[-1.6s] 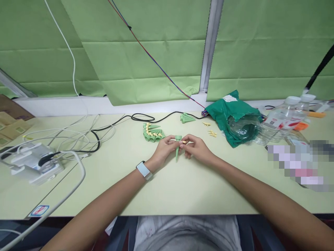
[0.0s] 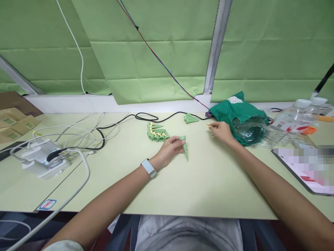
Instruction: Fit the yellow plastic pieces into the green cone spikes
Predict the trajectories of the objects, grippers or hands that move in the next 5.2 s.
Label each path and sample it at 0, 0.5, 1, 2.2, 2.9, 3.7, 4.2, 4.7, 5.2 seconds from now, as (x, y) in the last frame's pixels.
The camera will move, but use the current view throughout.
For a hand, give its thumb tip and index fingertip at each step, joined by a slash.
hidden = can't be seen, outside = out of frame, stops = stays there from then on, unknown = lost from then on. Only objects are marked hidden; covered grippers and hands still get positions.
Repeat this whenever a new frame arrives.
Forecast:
green cone spike: (185, 147) (185, 148) (183, 141) (187, 119) hidden hidden hidden hidden hidden
green cone spike: hidden hidden hidden hidden (165, 138) (182, 141) (181, 144) stops
yellow plastic cap: hidden hidden hidden hidden hidden (187, 137) (187, 145) stops
left hand: (186, 141)/(183, 143) (187, 142)/(184, 143) (185, 142)/(178, 139) (184, 146)/(181, 141) (191, 158)/(187, 162) (184, 145)/(189, 138) (186, 144)/(183, 147) (186, 145)/(182, 150) (187, 145)/(182, 150)
right hand: (210, 127)/(208, 127) (211, 126)/(211, 126) (189, 145)/(186, 144) (191, 120)/(191, 121) (170, 140)/(169, 138) (187, 142)/(188, 146) (187, 140)/(187, 146) (186, 146)/(186, 151) (188, 148)/(189, 149)

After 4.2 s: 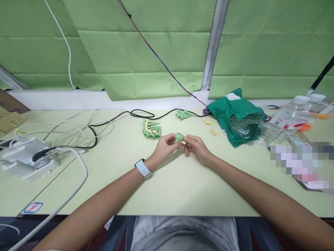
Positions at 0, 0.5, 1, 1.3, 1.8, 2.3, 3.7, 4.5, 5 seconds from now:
yellow plastic cap: (184, 143) (183, 145) (184, 144) (183, 145) (184, 144) (183, 142) (187, 143) (207, 134) hidden
right hand: (184, 138)/(183, 144) (183, 144)/(182, 149) (185, 146)/(185, 147) (184, 145)/(184, 148) (184, 146)/(184, 146) (185, 143)/(182, 145) (188, 144)/(185, 145) (208, 134)/(206, 134) (201, 135)/(200, 135)

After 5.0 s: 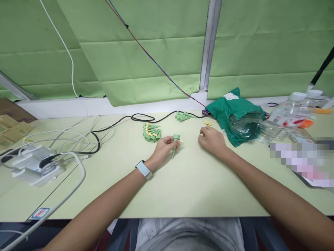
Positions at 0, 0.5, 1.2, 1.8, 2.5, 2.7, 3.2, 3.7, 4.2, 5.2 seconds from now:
green cone spike: (175, 144) (178, 144) (180, 144) (176, 142) (179, 147) (179, 145) (175, 140) (187, 122) (186, 121) hidden
yellow plastic pin: (181, 142) (182, 141) (185, 141) (195, 132) (209, 123) (206, 124) hidden hidden hidden hidden
left hand: (181, 142)/(180, 144) (182, 142)/(183, 146) (183, 144)/(182, 145) (178, 140)/(178, 141) (183, 143)/(183, 146) (182, 143)/(181, 145) (181, 144)/(176, 143) (179, 145)/(178, 136) (180, 148)/(181, 143) (183, 156)/(184, 160)
right hand: (201, 136)/(200, 135) (185, 142)/(185, 145) (186, 139)/(186, 145) (196, 132)/(195, 135) (210, 124)/(211, 124) (206, 125)/(205, 123) (182, 145)/(180, 144) (192, 122)/(189, 121) (191, 120)/(188, 119) (175, 141)/(172, 141)

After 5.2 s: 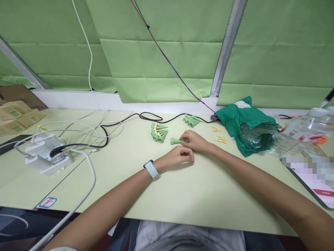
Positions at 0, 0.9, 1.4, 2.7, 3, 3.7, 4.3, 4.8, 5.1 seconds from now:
green cone spike: (176, 142) (184, 149) stops
left hand: (193, 159)/(193, 163) (191, 146)/(189, 147) (192, 150)/(191, 150) (193, 151)/(193, 148) (194, 151)/(193, 150) (193, 151)/(192, 148) stops
right hand: (183, 143)/(180, 143) (190, 143)/(191, 150) (192, 150)/(189, 156) (193, 150)/(192, 155) (193, 151)/(193, 155) (194, 150)/(195, 153) (194, 149)/(193, 149) stops

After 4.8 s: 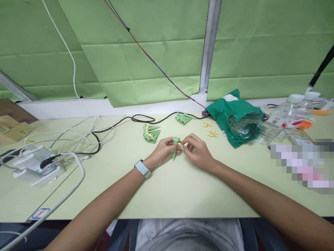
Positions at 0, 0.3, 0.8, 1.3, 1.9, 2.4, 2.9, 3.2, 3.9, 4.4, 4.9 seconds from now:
yellow plastic cap: (183, 145) (182, 145) (182, 145) (183, 146) (183, 145) (195, 135) (209, 133) hidden hidden hidden hidden
yellow plastic pin: (180, 144) (179, 144) (179, 144) (180, 144) (180, 144) (179, 143) (180, 143) (179, 143) (182, 144) (183, 142) (201, 129)
left hand: (182, 146)/(181, 144) (182, 146)/(182, 144) (182, 146)/(182, 144) (182, 146)/(182, 144) (182, 146)/(181, 144) (181, 145)/(180, 142) (181, 146)/(180, 142) (181, 145)/(181, 142) (182, 143)/(182, 140) (182, 143)/(181, 142) (175, 138)/(173, 139)
right hand: (184, 147)/(181, 146) (184, 145)/(182, 147) (184, 143)/(183, 145) (185, 147)/(183, 148) (183, 146)/(183, 146) (197, 136)/(195, 135) (209, 133)/(208, 133) (205, 131)/(203, 131) (181, 146)/(183, 146) (182, 145)/(183, 145) (198, 128)/(198, 129)

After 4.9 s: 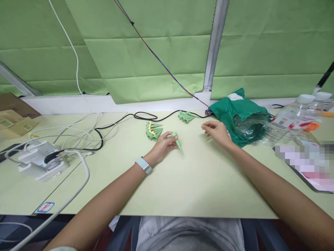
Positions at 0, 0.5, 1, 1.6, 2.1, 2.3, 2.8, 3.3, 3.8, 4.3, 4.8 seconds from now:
green cone spike: (177, 142) (179, 143) (180, 143) (185, 135) (186, 121) (182, 120) hidden hidden hidden hidden hidden
green cone spike: hidden hidden hidden hidden hidden hidden hidden (160, 137) (163, 139) (176, 134) (175, 142)
yellow plastic pin: (204, 128) (211, 124) (208, 123) hidden hidden hidden hidden hidden hidden hidden hidden
yellow plastic pin with cap: hidden hidden hidden hidden hidden hidden hidden hidden (162, 134) (179, 131) (179, 139)
left hand: (179, 137)/(175, 137) (181, 138)/(178, 137) (182, 139)/(179, 136) (181, 140)/(176, 133) (179, 141)/(177, 138) (179, 142)/(177, 138) (183, 145)/(182, 145) (186, 152)/(174, 156) (186, 153)/(175, 157) (183, 144)/(176, 151) (179, 137)/(178, 139)
right hand: (202, 126)/(201, 127) (213, 123)/(212, 123) (209, 122)/(207, 121) (191, 135)/(189, 135) (192, 121)/(190, 121) (186, 120)/(186, 120) (180, 123)/(178, 123) (164, 136)/(162, 138) (166, 140)/(160, 135) (178, 132)/(179, 132) (180, 137)/(180, 139)

